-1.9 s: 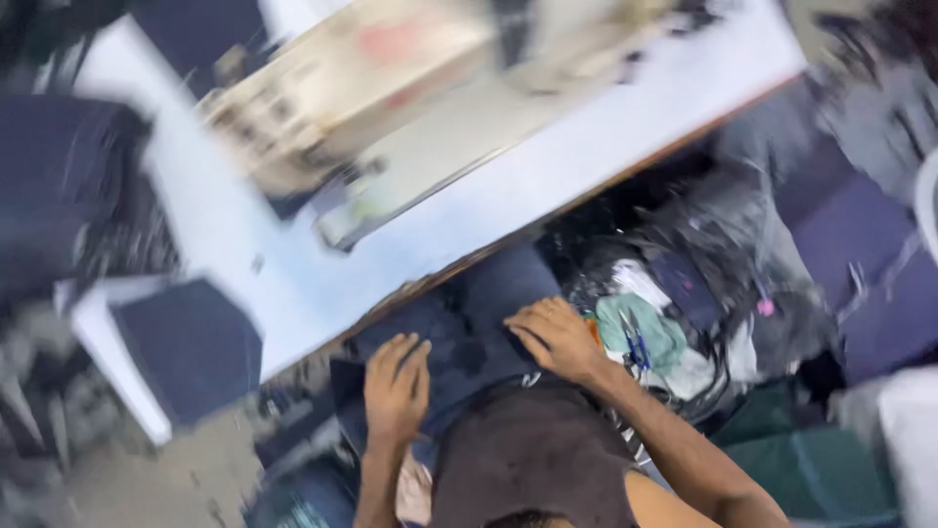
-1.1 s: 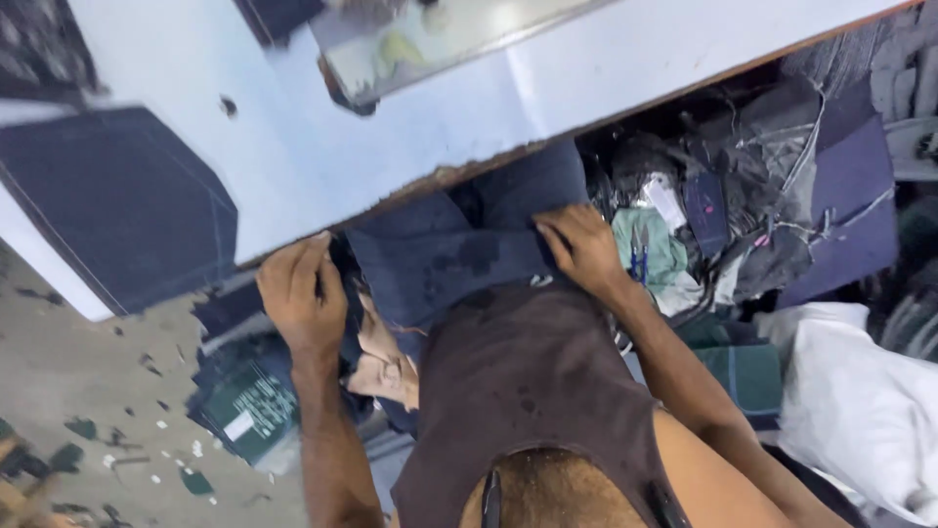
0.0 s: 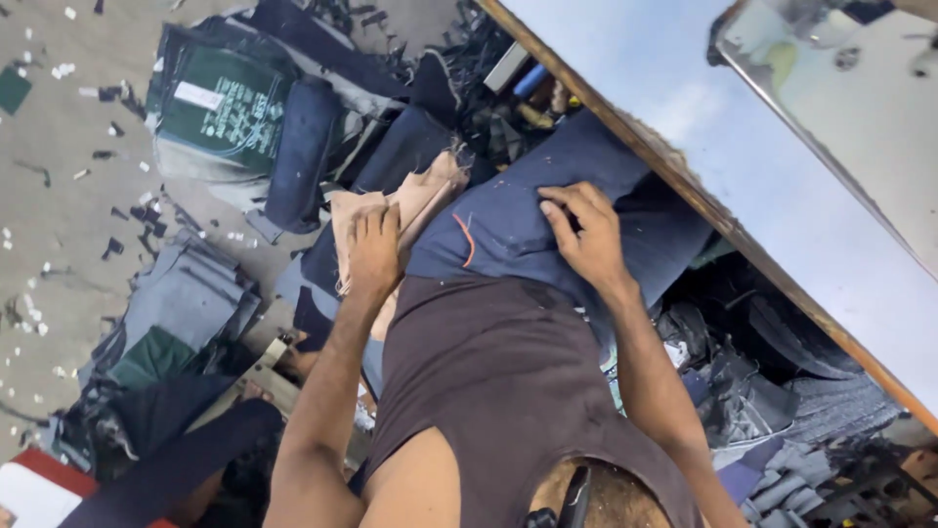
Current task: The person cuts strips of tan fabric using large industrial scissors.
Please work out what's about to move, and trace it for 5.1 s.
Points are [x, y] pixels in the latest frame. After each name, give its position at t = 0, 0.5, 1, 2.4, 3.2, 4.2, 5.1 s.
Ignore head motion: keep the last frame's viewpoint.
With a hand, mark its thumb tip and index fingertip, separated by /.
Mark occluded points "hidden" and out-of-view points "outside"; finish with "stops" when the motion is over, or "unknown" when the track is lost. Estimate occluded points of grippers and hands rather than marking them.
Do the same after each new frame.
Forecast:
bundle of tan fabric pieces: [393, 220] [404, 217] [415, 227] [367, 303] [532, 208] [545, 232] [547, 222]
left hand: [405, 249]/[395, 204] [401, 244]/[394, 214] [395, 258]/[393, 233] [354, 310]/[364, 287] [529, 191]/[575, 141] outside unknown
right hand: [546, 207]/[544, 193] [556, 226]/[554, 215] [557, 248]/[553, 236] [444, 278]/[404, 247] [612, 256]/[607, 236] [619, 265]/[616, 255] [628, 260]/[625, 252]

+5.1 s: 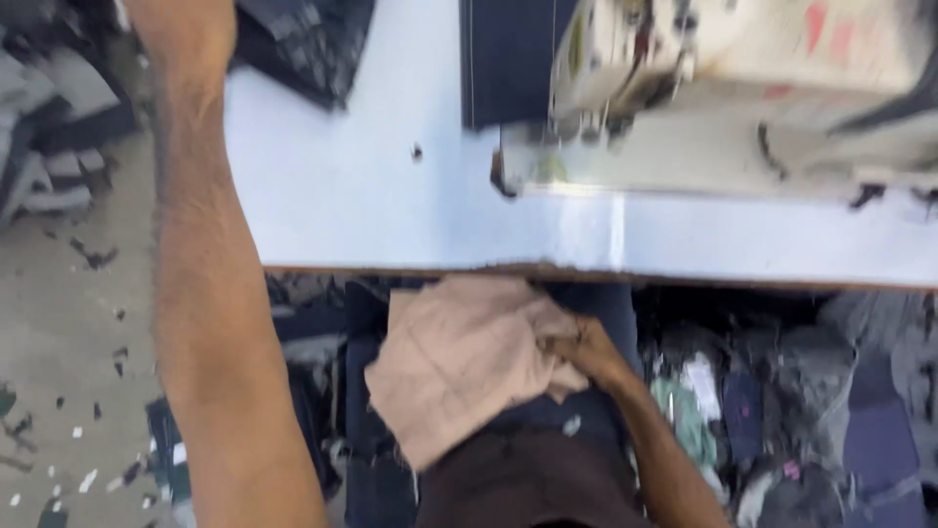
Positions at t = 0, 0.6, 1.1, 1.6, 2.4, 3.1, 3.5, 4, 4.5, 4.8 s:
stack of denim pockets: [300, 41] [300, 41] outside outside outside [490, 120] stops
chain of stitched denim pockets: [510, 59] [510, 59] [510, 59] [531, 17] hidden hidden hidden hidden hidden hidden
bundle of tan fabric pieces: [466, 364] [478, 371] [466, 357] [462, 353] [479, 321] [430, 378] [377, 347] [326, 222] [326, 228] [323, 241]
right hand: [546, 343]/[542, 336] [539, 365]/[533, 342] [538, 346]/[532, 327] [534, 345]/[527, 330] [548, 324]/[543, 310] [492, 358]/[489, 342] [475, 305]/[470, 287] [454, 173]/[459, 157] [490, 259]/[464, 229] [485, 217]/[477, 199]

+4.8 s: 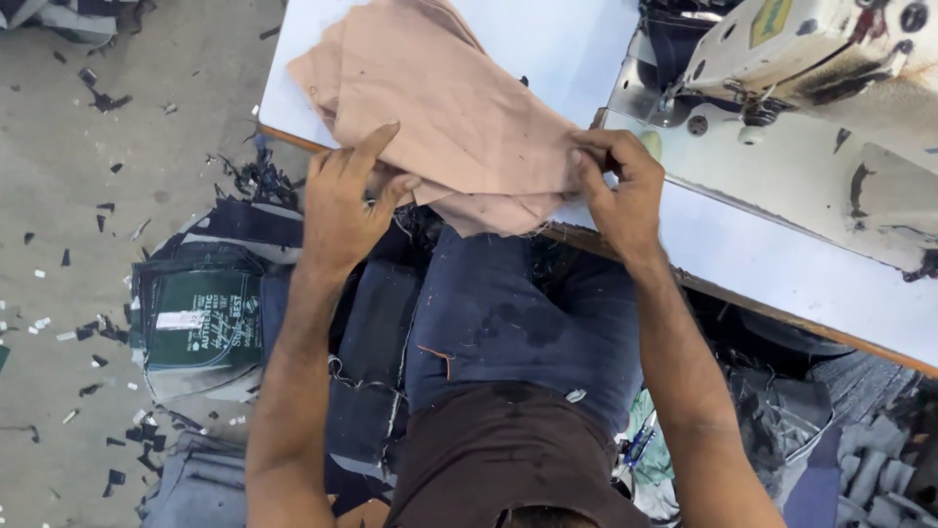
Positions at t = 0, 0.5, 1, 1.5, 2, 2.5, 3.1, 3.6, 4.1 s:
bundle of tan fabric pieces: [437, 120] [398, 168] [499, 257] stops
folded tan fabric piece: hidden hidden [493, 60] [444, 156] [446, 136] [462, 134] [460, 138] [389, 15] [323, 179]
left hand: [415, 179]/[394, 127] [397, 81]/[394, 61] unknown
right hand: [575, 161]/[574, 139] [500, 170]/[500, 132] [644, 12]/outside [563, 144]/[572, 113] [593, 184]/[632, 127] [574, 214]/[585, 182] [556, 243]/[578, 201] [570, 228]/[568, 200] [648, 255]/[651, 237]

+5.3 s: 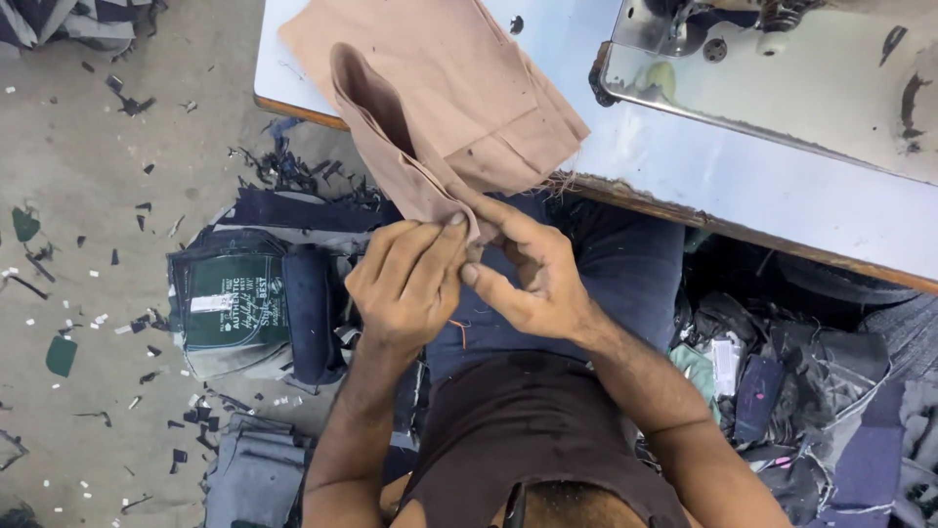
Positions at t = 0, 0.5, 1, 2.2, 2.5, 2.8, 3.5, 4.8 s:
folded tan fabric piece: [399, 158] [409, 170] [403, 188] [392, 222] [401, 233] [441, 249] [484, 257] [474, 109]
left hand: [452, 237]/[453, 218] [475, 250]/[481, 226] [452, 247]/[458, 230] [432, 282]/[445, 271] [438, 286]/[440, 266] [382, 293]/[387, 265] [464, 238]/[459, 209] [411, 92]/[404, 83]
right hand: [469, 268]/[460, 187] [477, 272]/[481, 189] [504, 249]/[489, 189] [474, 277]/[453, 206] [462, 309]/[449, 232] [523, 310]/[469, 266] [539, 246]/[513, 225] [599, 18]/[634, 55]

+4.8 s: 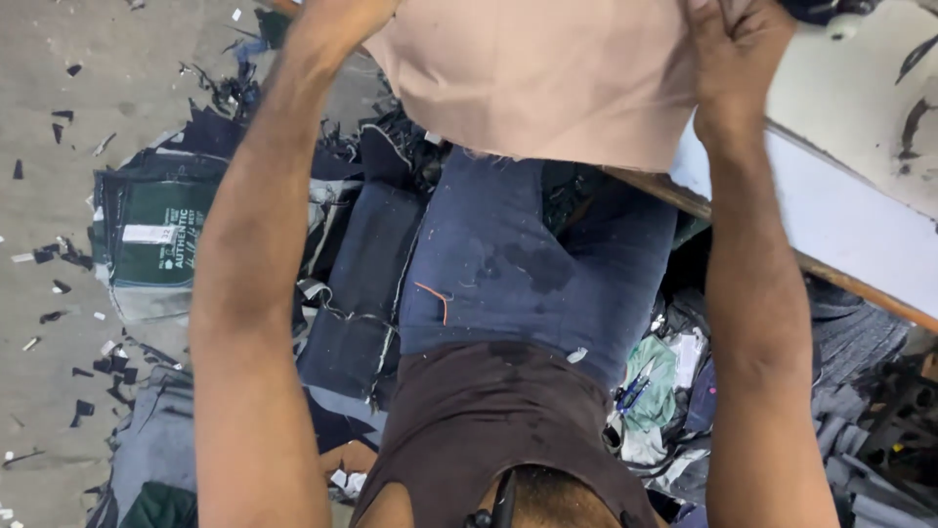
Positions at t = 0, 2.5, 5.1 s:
folded tan fabric piece: [535, 76] [524, 130] hidden
right hand: [695, 0]/[716, 49] [794, 148]/[790, 163] [673, 367]/[681, 353]

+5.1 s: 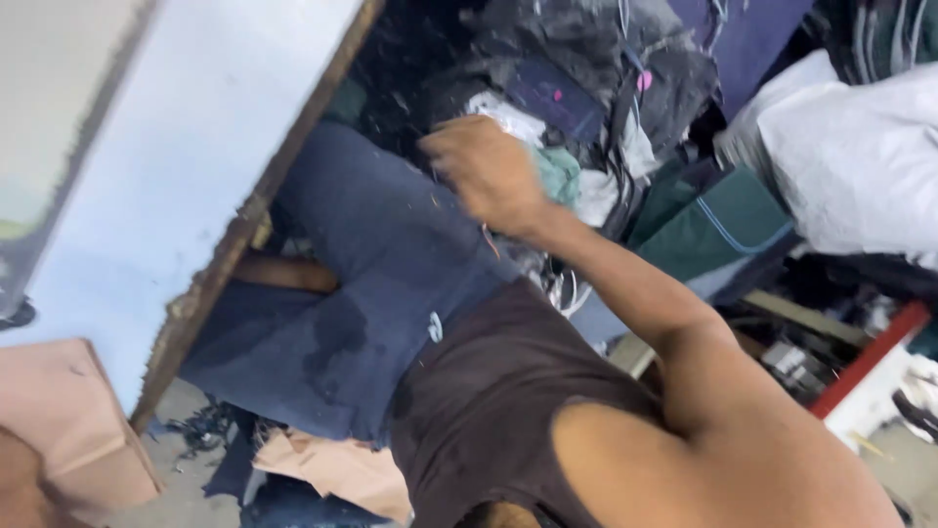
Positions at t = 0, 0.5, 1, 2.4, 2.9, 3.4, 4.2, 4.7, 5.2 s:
folded tan fabric piece: hidden outside outside outside outside outside outside [25, 360] [70, 349]
large industrial scissors: hidden hidden hidden [271, 261] [279, 277] [289, 269] [242, 274] [251, 269] [234, 262]

